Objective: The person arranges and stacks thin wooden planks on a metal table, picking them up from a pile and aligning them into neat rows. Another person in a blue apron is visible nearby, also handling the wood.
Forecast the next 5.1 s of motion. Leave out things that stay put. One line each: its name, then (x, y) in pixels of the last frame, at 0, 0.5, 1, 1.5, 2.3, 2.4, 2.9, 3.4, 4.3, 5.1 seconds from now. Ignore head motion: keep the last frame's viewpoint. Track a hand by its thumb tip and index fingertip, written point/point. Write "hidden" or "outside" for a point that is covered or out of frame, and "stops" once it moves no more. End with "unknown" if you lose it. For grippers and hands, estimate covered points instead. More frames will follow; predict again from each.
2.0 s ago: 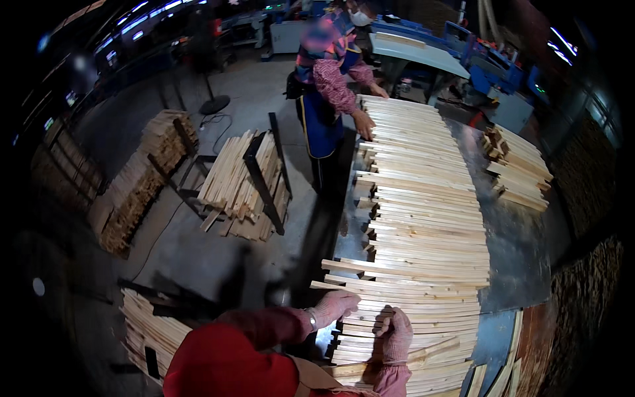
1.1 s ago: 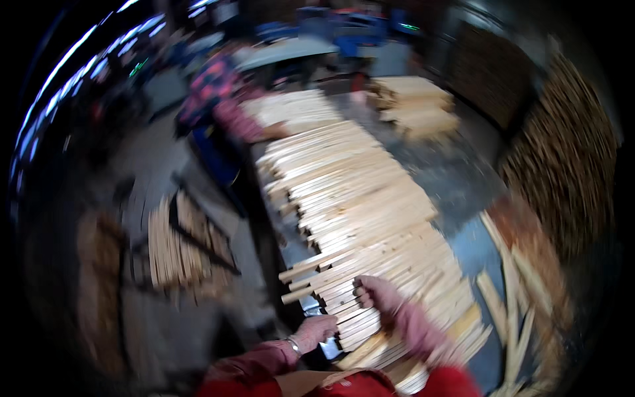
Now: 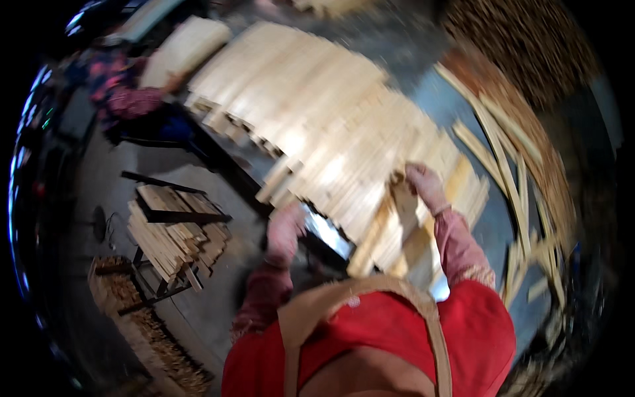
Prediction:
wide plank with brown streaks: (377, 223) (377, 223) (377, 223) (377, 223) (377, 223) (377, 223) (377, 223) (397, 208) (492, 226) (489, 247)
wide yellowish plank: (437, 213) (437, 213) (437, 213) (438, 208) (381, 232) (381, 232) (377, 215) (395, 197) stops
yellow knotted plank: hidden hidden hidden hidden hidden hidden hidden hidden (499, 178) (494, 248)
left hand: (296, 207)/(301, 208) (341, 239)/(340, 231) (388, 190)/(382, 174) (306, 250)/(302, 241) (313, 125)/(320, 131) (317, 116)/(322, 124) (353, 118)/(355, 131) (374, 216)/(364, 200) (485, 254)/(474, 251) (477, 270)/(470, 267)
right hand: (408, 171)/(405, 171) (457, 257)/(461, 260) (452, 195)/(467, 194) (426, 215)/(442, 209) (388, 127)/(387, 122) (372, 124)/(374, 123) (379, 107)/(380, 112) (397, 199)/(394, 194) (501, 212)/(504, 200) (473, 280)/(466, 278)

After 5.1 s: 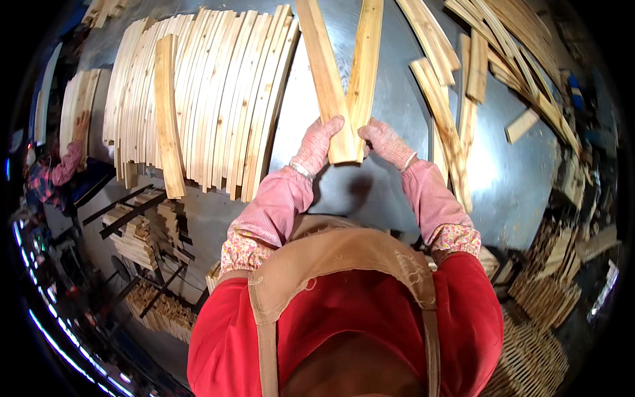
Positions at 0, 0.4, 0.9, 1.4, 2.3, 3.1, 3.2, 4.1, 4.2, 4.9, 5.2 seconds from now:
wide plank with brown streaks: (325, 77) (294, 118) (242, 93) (236, 107) stops
yellow knotted plank: (364, 74) (304, 125) hidden hidden hidden hidden hidden hidden hidden hidden hidden
pale wooden plank: hidden hidden (440, 114) (398, 15) (354, 51) outside (321, 15) (308, 113) stops
tan wooden plank: hidden hidden hidden (411, 17) (372, 81) (473, 34) (466, 62) (332, 132) stops
broad wooden plank: hidden hidden hidden hidden outside (443, 22) (423, 27) (381, 83) stops
left hand: (340, 117)/(344, 116) (296, 176)/(290, 159) (238, 165)/(226, 149) (382, 174)/(379, 159) (377, 99)/(374, 96) (267, 5)/outside (266, 45)/(271, 28) outside outside outside outside
right hand: (359, 132)/(356, 133) (280, 178)/(277, 167) (455, 189)/(470, 175) (435, 76)/(450, 61) (397, 74)/(389, 73) (514, 60)/(505, 38) (517, 90)/(506, 66) outside outside outside outside

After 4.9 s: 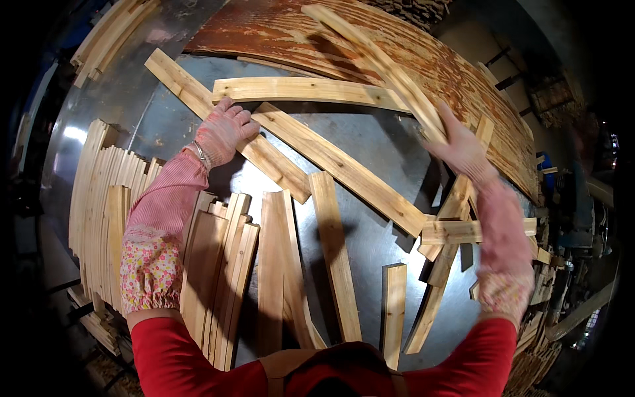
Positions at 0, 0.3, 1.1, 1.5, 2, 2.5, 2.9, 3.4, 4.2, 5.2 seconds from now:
pale wooden plank: (270, 273) (270, 273) (270, 273) (270, 273) (270, 273) (263, 241) (289, 258) (291, 273) hidden hidden
tan wooden plank: (296, 273) (296, 273) (296, 273) (296, 273) (296, 273) (296, 273) (300, 278) (295, 254) hidden hidden
broad wooden plank: (335, 256) (335, 256) (335, 256) (335, 256) (350, 267) (338, 281) (350, 279) (342, 282) hidden hidden
long knotted plank: (226, 124) (228, 121) (307, 265) (307, 265) (330, 258) (329, 277) (342, 276) (334, 277) hidden hidden
long pale plank: (317, 89) (322, 84) (233, 286) (286, 289) (349, 300) hidden hidden hidden hidden hidden
plank with dark knots: (385, 65) (359, 45) (372, 92) stops
smooth wooden plank: hidden hidden (341, 150) (374, 251) (365, 292) (353, 307) (366, 304) (358, 310) hidden hidden
left hand: (237, 139)/(249, 132) (246, 134)/(252, 125) (239, 235)/(244, 223) (290, 266)/(273, 240) (341, 316)/(332, 297) (278, 316)/(254, 306) (318, 331)/(290, 316) (299, 325)/(299, 298) (200, 346)/(196, 330) (271, 338)/(254, 322)
right hand: (431, 146)/(441, 104) (377, 101)/(377, 72) (371, 216)/(388, 183) (371, 309)/(392, 279) (350, 330)/(369, 294) (320, 316)/(359, 282) (345, 314)/(379, 279) (333, 319)/(369, 286) (307, 321)/(325, 297) (347, 165)/(382, 172)

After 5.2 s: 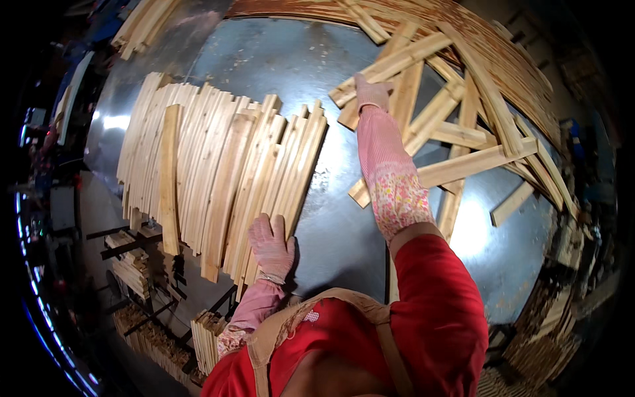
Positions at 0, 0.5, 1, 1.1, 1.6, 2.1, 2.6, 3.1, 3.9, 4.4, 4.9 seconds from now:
pair of wooden planks: (389, 67) (381, 141) (314, 210) (313, 211) (306, 211) (306, 211) (306, 211) (306, 211) (306, 211) (306, 211) hidden
yellow spotted plank: (403, 251) (403, 251) (403, 251) (403, 251) (403, 251) (360, 281) (326, 218) (326, 218) (318, 224) (318, 229) hidden
wide cream plank: hidden hidden hidden hidden hidden hidden (263, 158) (171, 190) stops
plank with knot hole: hidden hidden hidden hidden (391, 203) (391, 203) (391, 203) (401, 171) (375, 157) (379, 212) (382, 355)
left hand: (292, 240)/(277, 216) (301, 239)/(281, 215) (308, 245)/(290, 211) (306, 244)/(296, 215) (311, 247)/(298, 214) (335, 293)/(361, 274) (231, 208)/(226, 192) (301, 260)/(296, 252) (308, 263)/(313, 241) (312, 260)/(315, 237) (361, 293)/(383, 284)
right hand: (357, 77)/(390, 87) (364, 173)/(374, 164) (423, 187)/(437, 167) (426, 188)/(439, 169) (323, 267)/(331, 248) (377, 311)/(387, 290) (417, 231)/(439, 214) (412, 178)/(434, 162) (360, 180)/(386, 161) (392, 233)/(390, 221) (399, 355)/(398, 331)

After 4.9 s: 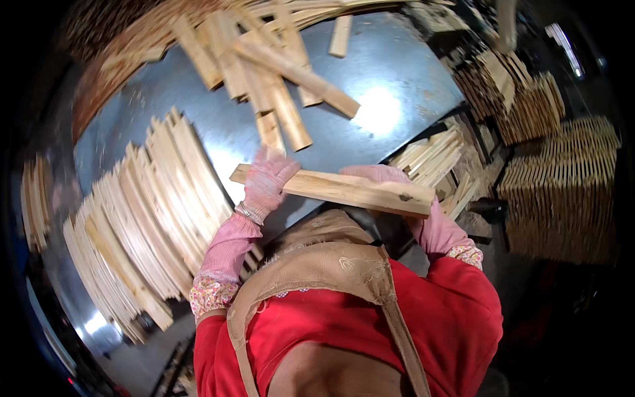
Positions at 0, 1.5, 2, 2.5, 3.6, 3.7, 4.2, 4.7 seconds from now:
plank with knot hole: (335, 189) (443, 111) (358, 97) hidden hidden hidden hidden hidden
light wooden plank: hidden hidden hidden (172, 63) (165, 53) (168, 57) (190, 69) (202, 99)
golden wooden plank: hidden hidden hidden (207, 77) (207, 77) (207, 77) (207, 81) (217, 101)
pinkish wooden plank: hidden hidden hidden hidden (267, 57) (266, 58) (227, 79) (218, 87)
left hand: (292, 187)/(292, 160) (443, 142)/(433, 136) (347, 103)/(347, 108) (262, 194)/(236, 187) (198, 87)/(180, 80) (192, 84)/(175, 79) (217, 99)/(213, 96) (231, 131)/(226, 127)
right hand: (361, 181)/(343, 173) (430, 173)/(439, 162) (384, 159)/(377, 158) (205, 57)/(217, 47) (280, 68)/(284, 70) (277, 69)/(281, 72) (236, 96)/(235, 90) (234, 127)/(239, 116)

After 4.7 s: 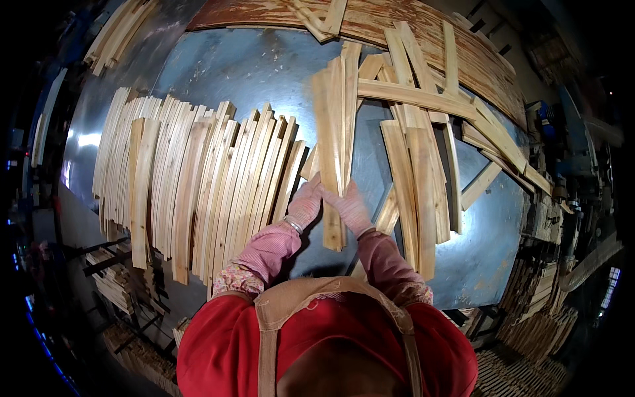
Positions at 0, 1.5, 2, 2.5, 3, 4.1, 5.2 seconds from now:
wide plank with brown streaks: (187, 198) (187, 203) (145, 201) (123, 192) (105, 184) stops
wide yellowish plank: (133, 189) (130, 209) (108, 195) (94, 184) (83, 176) stops
wide cream plank: (142, 194) (139, 204) (111, 218) (96, 197) (84, 179) stops
row of aligned thin planks: (193, 187) (206, 199) (188, 193) (158, 184) (189, 179) (154, 184) (187, 163)
left hand: (323, 185)/(322, 173) (225, 275)/(197, 270) (168, 251)/(160, 248) (120, 230)/(123, 225) (149, 206)/(147, 202) (129, 196)/(125, 175) (161, 178)/(150, 167)
right hand: (329, 190)/(341, 178) (290, 198)/(315, 175) (237, 169)/(252, 154) (169, 163)/(186, 149) (195, 147)/(217, 134) (179, 174)/(191, 171) (203, 141)/(228, 135)

